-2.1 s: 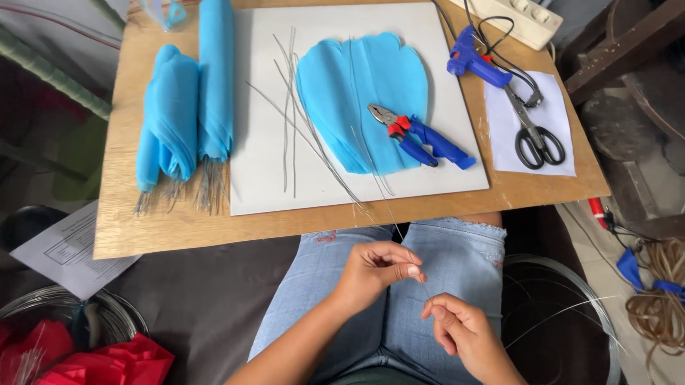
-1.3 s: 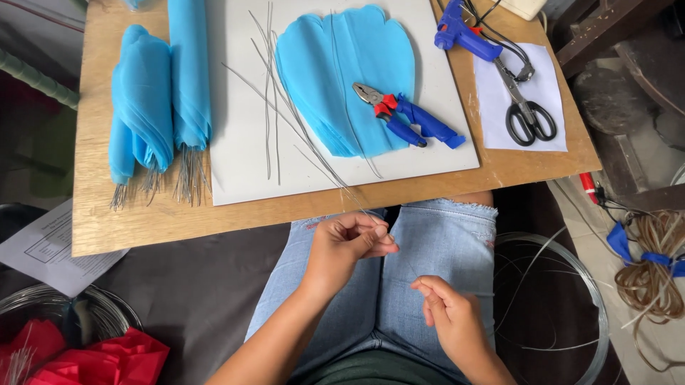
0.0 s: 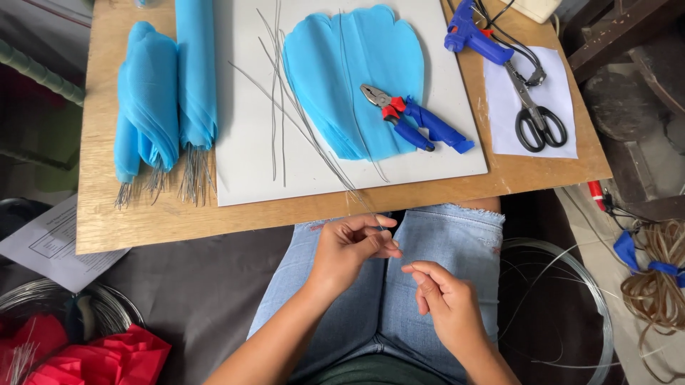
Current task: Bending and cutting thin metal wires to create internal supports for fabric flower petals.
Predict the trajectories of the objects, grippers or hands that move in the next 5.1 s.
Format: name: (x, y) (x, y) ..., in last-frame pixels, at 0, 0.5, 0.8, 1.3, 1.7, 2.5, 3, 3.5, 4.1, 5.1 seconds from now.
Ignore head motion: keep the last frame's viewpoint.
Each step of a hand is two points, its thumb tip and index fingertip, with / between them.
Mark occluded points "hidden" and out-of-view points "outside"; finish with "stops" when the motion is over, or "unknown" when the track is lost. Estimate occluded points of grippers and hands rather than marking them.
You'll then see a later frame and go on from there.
long thin wire from coil: (394, 246) (439, 230) (440, 205) (439, 206) (446, 214) (432, 239) (414, 234) (416, 238) (416, 234) (398, 224)
short thin wire piece: hidden hidden hidden (277, 93) (259, 67) (419, 193) (396, 209) (405, 226) (411, 225) (390, 215)
short thin wire piece: (283, 109) (283, 109) (283, 109) (275, 114) (272, 110) (265, 99) stops
left hand: (385, 234)/(394, 225) (312, 170)/(310, 162) (270, 100)/(267, 98) (282, 100)/(266, 100) (254, 67)/(261, 71) (431, 235)/(425, 240) (389, 177)/(392, 176) (400, 214)/(403, 223) (404, 215)/(409, 221) (371, 173)/(376, 174)
right hand: (418, 275)/(402, 272) (448, 252)/(434, 247) (455, 238)/(439, 234) (453, 237)/(438, 233) (458, 242)/(443, 238) (449, 240)/(437, 241) (437, 275)/(428, 283) (429, 264)/(426, 271) (420, 244)/(420, 254) (413, 255)/(411, 265)

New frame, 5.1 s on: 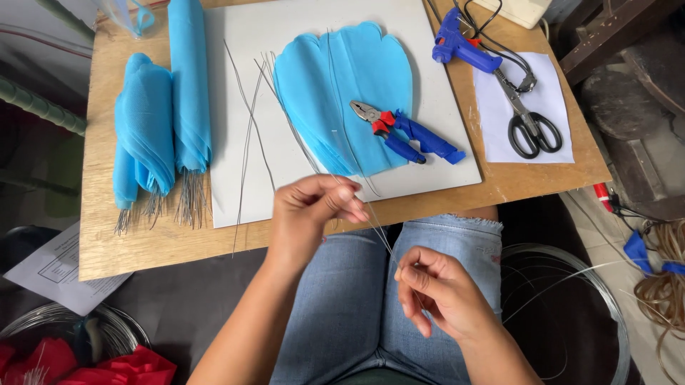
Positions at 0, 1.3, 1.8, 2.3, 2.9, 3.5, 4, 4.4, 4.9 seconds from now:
long thin wire from coil: (385, 241) (385, 249) (382, 241) (386, 242) (383, 253) (383, 255) (386, 258) (386, 258) (388, 246)
short thin wire piece: (377, 232) (380, 240) (374, 227) (380, 231) (379, 248) (381, 253) (386, 258) (386, 258) (391, 255)
left hand: (354, 193)/(360, 192) (364, 202)/(370, 201) (347, 180)/(356, 178) (364, 197)/(372, 192) (353, 196)/(365, 186) (358, 204)/(368, 194) (362, 208)/(372, 202) (362, 204)/(372, 202) (373, 210)/(383, 205)
right hand: (403, 270)/(402, 280) (397, 272)/(396, 277) (402, 273)/(402, 284) (405, 276)/(406, 289) (404, 283)/(404, 295) (406, 283)/(404, 296) (406, 285)/(404, 297) (405, 286)/(405, 298) (397, 260)/(396, 259)

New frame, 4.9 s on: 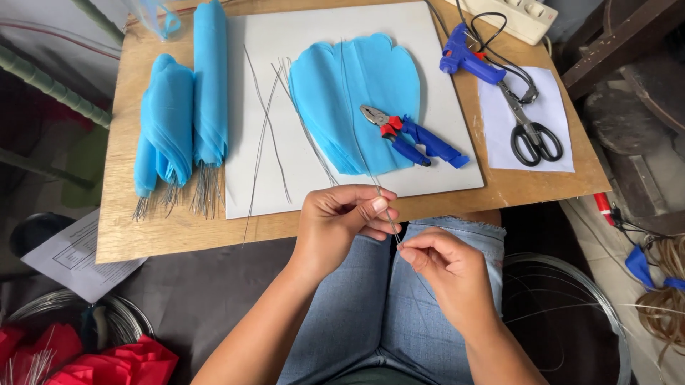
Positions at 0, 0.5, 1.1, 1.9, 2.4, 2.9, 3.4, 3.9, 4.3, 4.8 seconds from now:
long thin wire from coil: (396, 237) (394, 245) (392, 244) (391, 242) (390, 244) (391, 249) stops
short thin wire piece: (398, 246) (396, 254) (394, 255) (394, 254) (392, 255) (393, 259) stops
left hand: (383, 201)/(393, 198) (386, 214)/(395, 208) (386, 216)/(396, 212) (384, 211)/(391, 208) (388, 218)/(395, 214) (389, 219)/(395, 217) (392, 224)/(399, 219) (391, 220)/(398, 219) (387, 220)/(394, 216) (392, 218)/(397, 216)
right hand: (404, 252)/(403, 251) (400, 262)/(397, 258) (396, 265)/(393, 259) (396, 257)/(396, 252) (393, 257)/(394, 257) (395, 260)/(395, 258) (397, 261)/(396, 259) (397, 264)/(396, 263) (395, 267)/(392, 265) (395, 261)/(396, 263)

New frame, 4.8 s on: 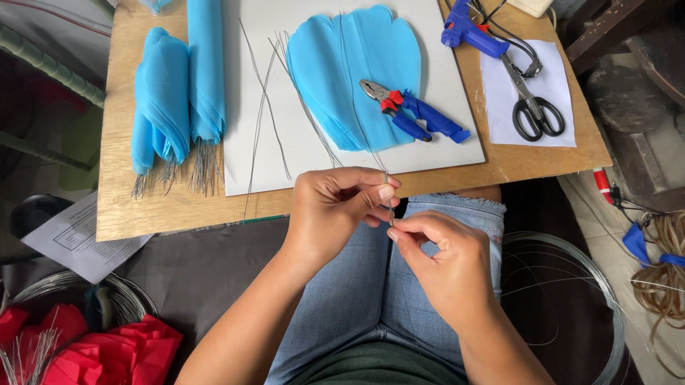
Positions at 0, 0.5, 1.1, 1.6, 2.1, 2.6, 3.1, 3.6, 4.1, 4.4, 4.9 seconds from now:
long thin wire from coil: (391, 221) (418, 220) (419, 230) (407, 217) (419, 234) (409, 234) (396, 227) (408, 230) (406, 222) (412, 229) (400, 233)
short thin wire piece: (393, 230) (418, 220) (419, 238) (402, 205) (414, 184) (367, 189) (351, 173) (391, 156) (367, 153) (332, 164) (331, 171)
left hand: (391, 186)/(397, 185) (399, 211)/(400, 200) (415, 213)/(415, 213) (409, 195)/(406, 195) (428, 243)/(426, 239) (393, 209)/(393, 211) (379, 203)/(380, 206) (409, 238)/(405, 226) (419, 238)/(417, 237) (407, 224)/(402, 223) (392, 228)/(392, 229)
right hand: (394, 231)/(396, 232) (414, 216)/(414, 208) (417, 197)/(415, 188) (405, 222)/(404, 223) (414, 213)/(415, 215) (418, 230)/(417, 224) (403, 236)/(402, 238) (413, 233)/(411, 230) (409, 218)/(407, 215) (416, 237)/(417, 224) (405, 237)/(405, 236)

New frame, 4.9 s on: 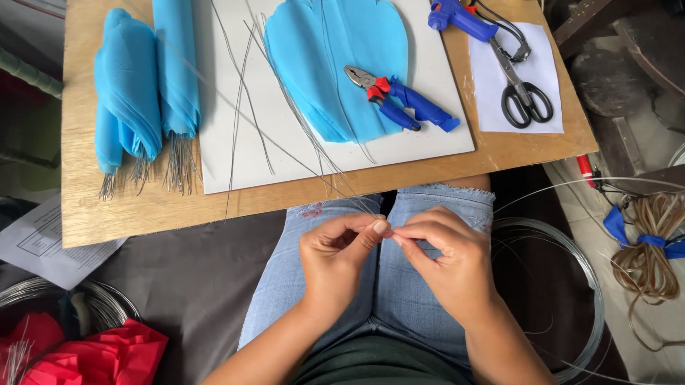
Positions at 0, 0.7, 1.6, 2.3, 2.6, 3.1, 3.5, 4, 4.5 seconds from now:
blue and red pliers: (396, 98) (396, 98) (398, 91) (435, 285) (425, 280) (426, 280) (427, 279) (441, 295) (434, 291)
long thin wire from coil: (391, 230) (403, 273) (392, 243) (396, 243) (407, 252) (407, 251) (419, 266) (422, 275) (424, 279)
short thin wire piece: (316, 166) (307, 282) (282, 282) (281, 290) (298, 292) (298, 286) (305, 292) (304, 298) (303, 305)
left hand: (383, 225)/(382, 225) (396, 277)/(388, 285) (374, 252)/(379, 256) (387, 250)/(391, 256) (398, 257)/(406, 263) (396, 257)/(405, 264) (403, 274)/(414, 281) (404, 286)/(408, 293) (411, 290)/(419, 285)
right hand: (396, 234)/(397, 233) (412, 273)/(419, 277) (413, 112)/(426, 110) (435, 300)/(423, 303) (433, 291)/(421, 306) (434, 297)/(428, 314) (434, 298)/(426, 308) (438, 313)/(440, 324) (430, 307)/(433, 295)

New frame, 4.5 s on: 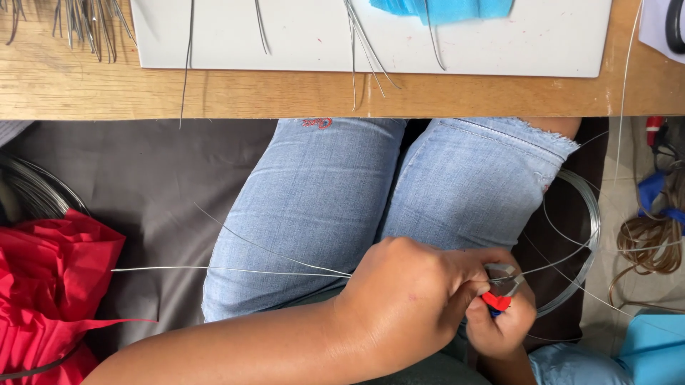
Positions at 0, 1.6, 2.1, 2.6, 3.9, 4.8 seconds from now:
blue and red pliers: (497, 294) (486, 256) (525, 284) (565, 338) (625, 54) outside
long thin wire from coil: (492, 280) (521, 302) (570, 343) (584, 274) hidden outside
short thin wire piece: (305, 275) hidden (336, 312) hidden hidden hidden
left hand: (467, 290)/(481, 284) (514, 312)/(519, 311) (556, 369)/(530, 354) (535, 264)/(548, 260) unknown
right hand: (473, 298)/(470, 272) (451, 242)/(462, 238) (509, 282)/(521, 277) (498, 284)/(504, 286) (530, 39)/outside (582, 232)/(547, 220)

